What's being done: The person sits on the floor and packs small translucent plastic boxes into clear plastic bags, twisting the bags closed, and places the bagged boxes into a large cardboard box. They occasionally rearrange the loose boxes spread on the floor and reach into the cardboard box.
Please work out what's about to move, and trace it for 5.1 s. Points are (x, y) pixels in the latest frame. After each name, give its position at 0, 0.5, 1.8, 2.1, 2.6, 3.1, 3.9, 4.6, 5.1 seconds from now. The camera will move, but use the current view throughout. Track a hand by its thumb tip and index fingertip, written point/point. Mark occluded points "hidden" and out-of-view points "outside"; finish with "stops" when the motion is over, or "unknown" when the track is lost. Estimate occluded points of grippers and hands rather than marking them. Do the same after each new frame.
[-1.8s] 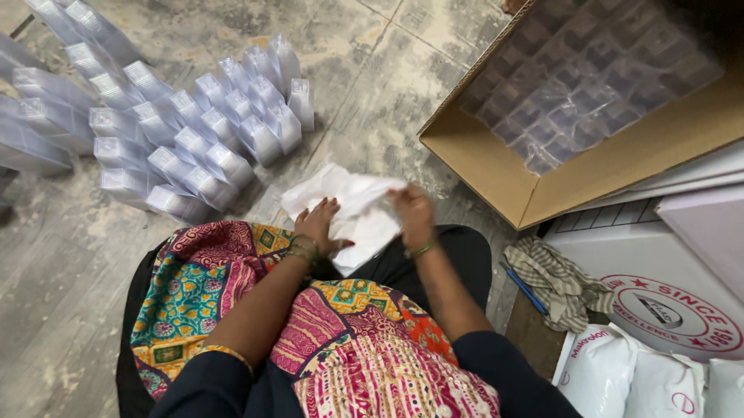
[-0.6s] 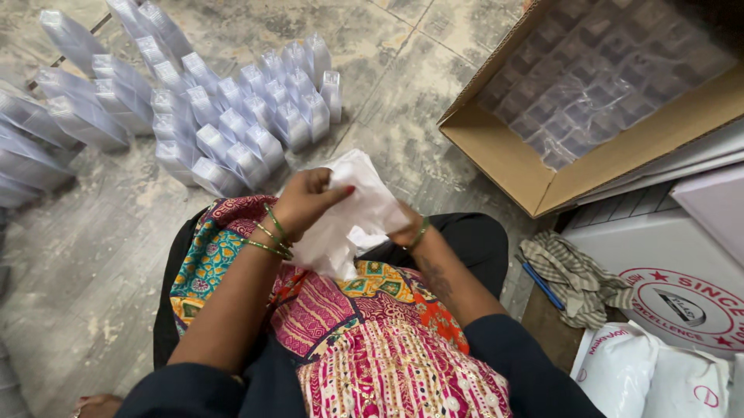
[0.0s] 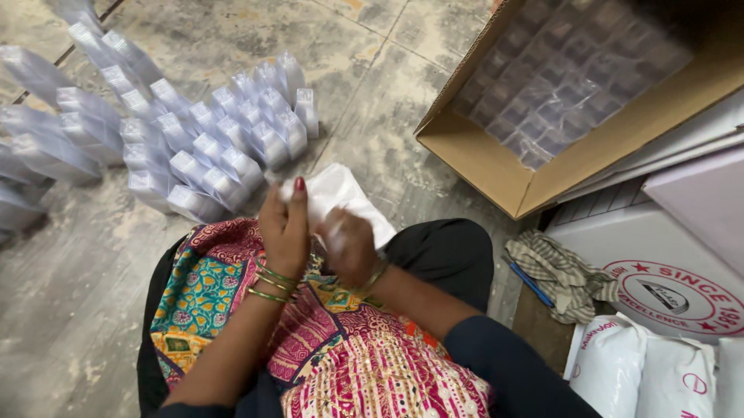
crumpled bunch of clear plastic bags: (319, 226) (311, 267) (298, 238) (300, 235) (315, 239) (320, 239) (327, 242) (300, 240) (300, 240)
translucent plastic box: (306, 111) (306, 111) (304, 104) (336, 162) (317, 193) (317, 193) (317, 193) (326, 210) (327, 207)
left hand: (301, 196)/(303, 200) (274, 215)/(287, 224) (266, 206)/(283, 214) (265, 201)/(285, 201) (277, 202)/(298, 215) (313, 206)/(312, 200) (312, 206)/(330, 216) (312, 192)/(303, 194) (309, 216)/(305, 209)
right hand: (316, 232)/(328, 230) (260, 270)/(271, 265) (299, 124)/(304, 77) (332, 171)/(335, 138) (338, 227)/(339, 190) (335, 200)/(336, 197) (348, 203)/(343, 203) (332, 202)/(343, 199) (294, 148)/(292, 117)

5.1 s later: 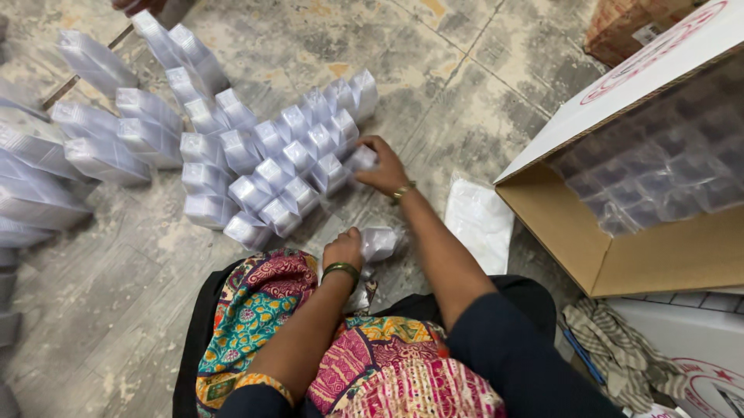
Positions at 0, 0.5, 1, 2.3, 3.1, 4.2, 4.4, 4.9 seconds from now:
crumpled bunch of clear plastic bags: (358, 296) (358, 296) (358, 296) (377, 312) (355, 312) stops
translucent plastic box: (378, 243) (374, 244) (356, 257) hidden hidden hidden hidden hidden
translucent plastic box: (360, 161) (398, 206) (382, 225) (386, 248) (370, 239) (505, 171) (660, 126) outside
clear plastic bag: (375, 245) (371, 243) (352, 253) hidden hidden hidden hidden hidden
clear plastic bag: hidden hidden hidden (382, 293) (368, 244) (507, 167) (663, 122) outside
left hand: (353, 241)/(350, 233) (349, 240)/(349, 232) (339, 217)/(331, 219) (368, 265)/(373, 271) (355, 213)/(354, 218) (368, 275)/(369, 250) (350, 273)/(351, 256) (339, 261)/(340, 251)
right hand: (352, 173)/(355, 139) (396, 223)/(407, 194) (378, 250)/(384, 205) (406, 273)/(401, 276) (378, 236)/(387, 225) (451, 217)/(484, 198) (579, 181)/(630, 181) outside

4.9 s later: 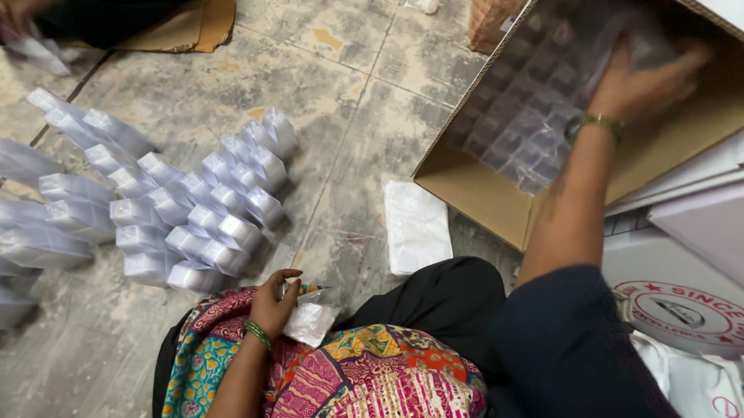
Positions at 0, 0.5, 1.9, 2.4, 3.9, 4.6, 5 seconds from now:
crumpled bunch of clear plastic bags: (309, 323) (309, 323) (320, 306) (328, 298) (310, 305) stops
translucent plastic box: (264, 208) (264, 208) (317, 245) (314, 246) (325, 253) (330, 261) (319, 258)
translucent plastic box: (271, 170) (271, 170) (271, 170) (271, 170) (271, 170) (284, 175) (354, 222)
clear plastic bag: hidden hidden hidden (325, 279) (324, 260) (330, 265) (318, 260)
left hand: (299, 283)/(299, 274) (298, 284)/(301, 279) (277, 259)/(294, 250) (316, 274)/(314, 262) (303, 242)/(298, 245) (310, 262)/(305, 255) (315, 276)/(296, 242)
right hand: (631, 44)/(678, 52) outside (337, 249)/(342, 227) (337, 266)/(339, 264) (334, 242)/(333, 235) (275, 176)/(272, 148) (351, 240)/(353, 207)

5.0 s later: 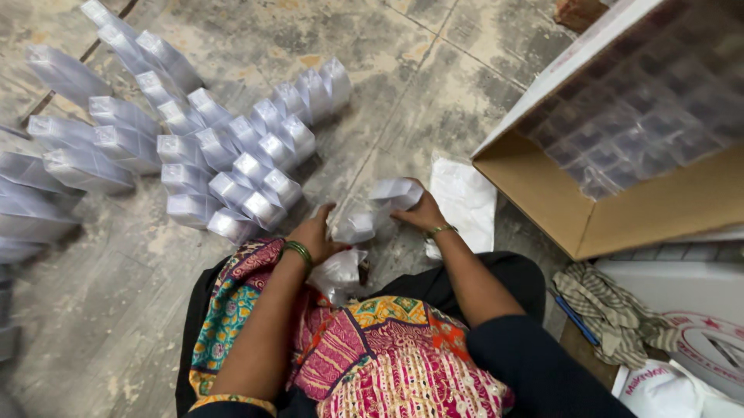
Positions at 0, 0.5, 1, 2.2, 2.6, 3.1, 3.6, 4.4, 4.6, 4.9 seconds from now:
crumpled bunch of clear plastic bags: (338, 274) (338, 274) (338, 274) (377, 296) (357, 294) (341, 288) stops
translucent plastic box: (394, 195) (402, 183) (361, 214) (361, 218) (361, 218) (362, 221) (367, 215) (472, 160) (646, 106) (726, 77)
clear plastic bag: hidden hidden hidden (374, 271) (369, 265) (362, 226) (362, 212) (473, 157) (644, 105) (726, 71)
left hand: (347, 243)/(331, 205) (356, 241)/(348, 206) (335, 228)/(321, 209) (359, 243)/(365, 256) (346, 246)/(350, 251) (343, 203)/(336, 208) (329, 196)/(326, 189) (348, 256)/(349, 242) (315, 260)/(316, 258) (317, 248)/(317, 250)
right hand: (388, 213)/(395, 179) (389, 204)/(400, 179) (372, 236)/(365, 198) (387, 253)/(387, 257) (401, 235)/(397, 232) (373, 198)/(375, 193) (359, 240)/(357, 209) (423, 204)/(440, 185) (552, 158)/(592, 150) (685, 96)/outside

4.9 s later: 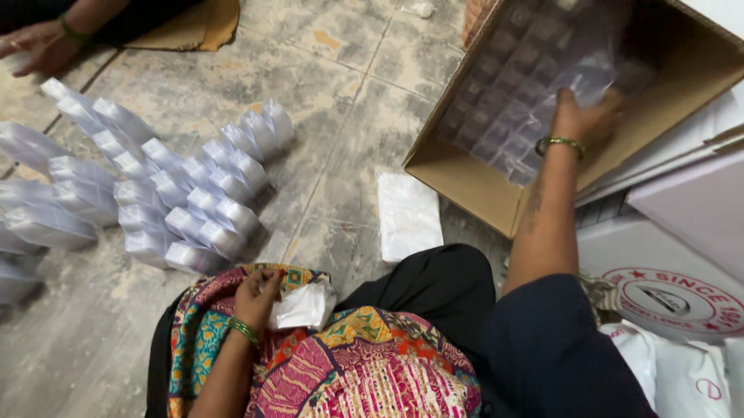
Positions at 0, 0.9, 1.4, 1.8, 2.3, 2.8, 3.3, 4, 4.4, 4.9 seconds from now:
crumpled bunch of clear plastic bags: (301, 307) (301, 307) (301, 307) (301, 307) (301, 307) (333, 286) (334, 288) (325, 281) (323, 301) (302, 277)
translucent plastic box: (250, 172) (250, 172) (250, 172) (253, 166) (327, 232) (327, 234) (327, 234) (327, 234) (327, 234) (334, 240)
clear plastic bag: hidden hidden hidden hidden hidden hidden (331, 268) (325, 261) (325, 278) (336, 244)
left hand: (281, 271)/(282, 274) (287, 274)/(288, 280) (286, 265)/(290, 271) (294, 257)/(296, 265) (300, 248)/(302, 255) (305, 232)/(308, 231) (321, 259)/(320, 254) (307, 252)/(309, 257) (311, 255)/(317, 266) (314, 222)/(309, 226)
right hand: (565, 89)/(612, 89) (554, 87)/(576, 83) (249, 181)/(241, 149) (244, 174)/(243, 144) (333, 235)/(331, 208) (335, 273)/(336, 267) (342, 253)/(340, 251) (336, 245)/(340, 251) (345, 275)/(342, 281) (352, 226)/(347, 223)

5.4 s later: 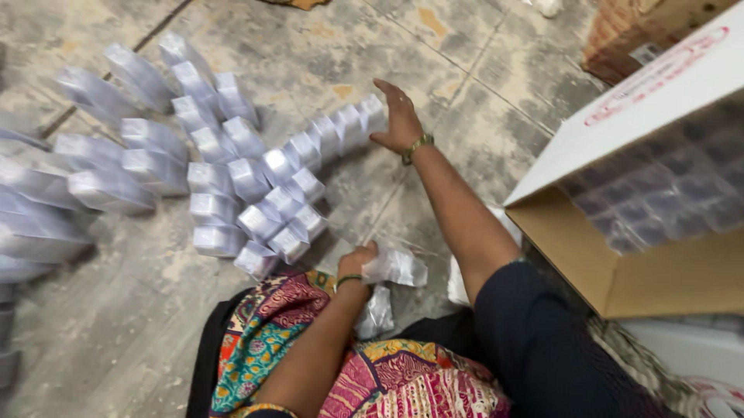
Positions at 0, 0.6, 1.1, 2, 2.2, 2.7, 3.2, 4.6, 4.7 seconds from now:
crumpled bunch of clear plastic bags: (374, 313) (374, 313) (374, 313) (374, 313) (374, 313) (397, 343) (397, 344) (404, 358) (404, 358)
translucent plastic box: (373, 115) (404, 210) (411, 219) (414, 280) stops
left hand: (375, 258)/(371, 249) (388, 282)/(389, 242) (388, 281)/(383, 244) (347, 255)/(339, 242) (369, 271)/(368, 255) (389, 291)/(384, 266) (386, 290)/(381, 290) (388, 287)/(380, 304) (385, 284)/(386, 298)
right hand: (366, 133)/(373, 82) (401, 222)/(403, 192) (389, 227)/(413, 196) (407, 272)/(422, 239) (442, 279)/(434, 267) (413, 290)/(412, 289) (414, 289)/(413, 291) (417, 302)/(415, 302) (411, 305)/(411, 303)

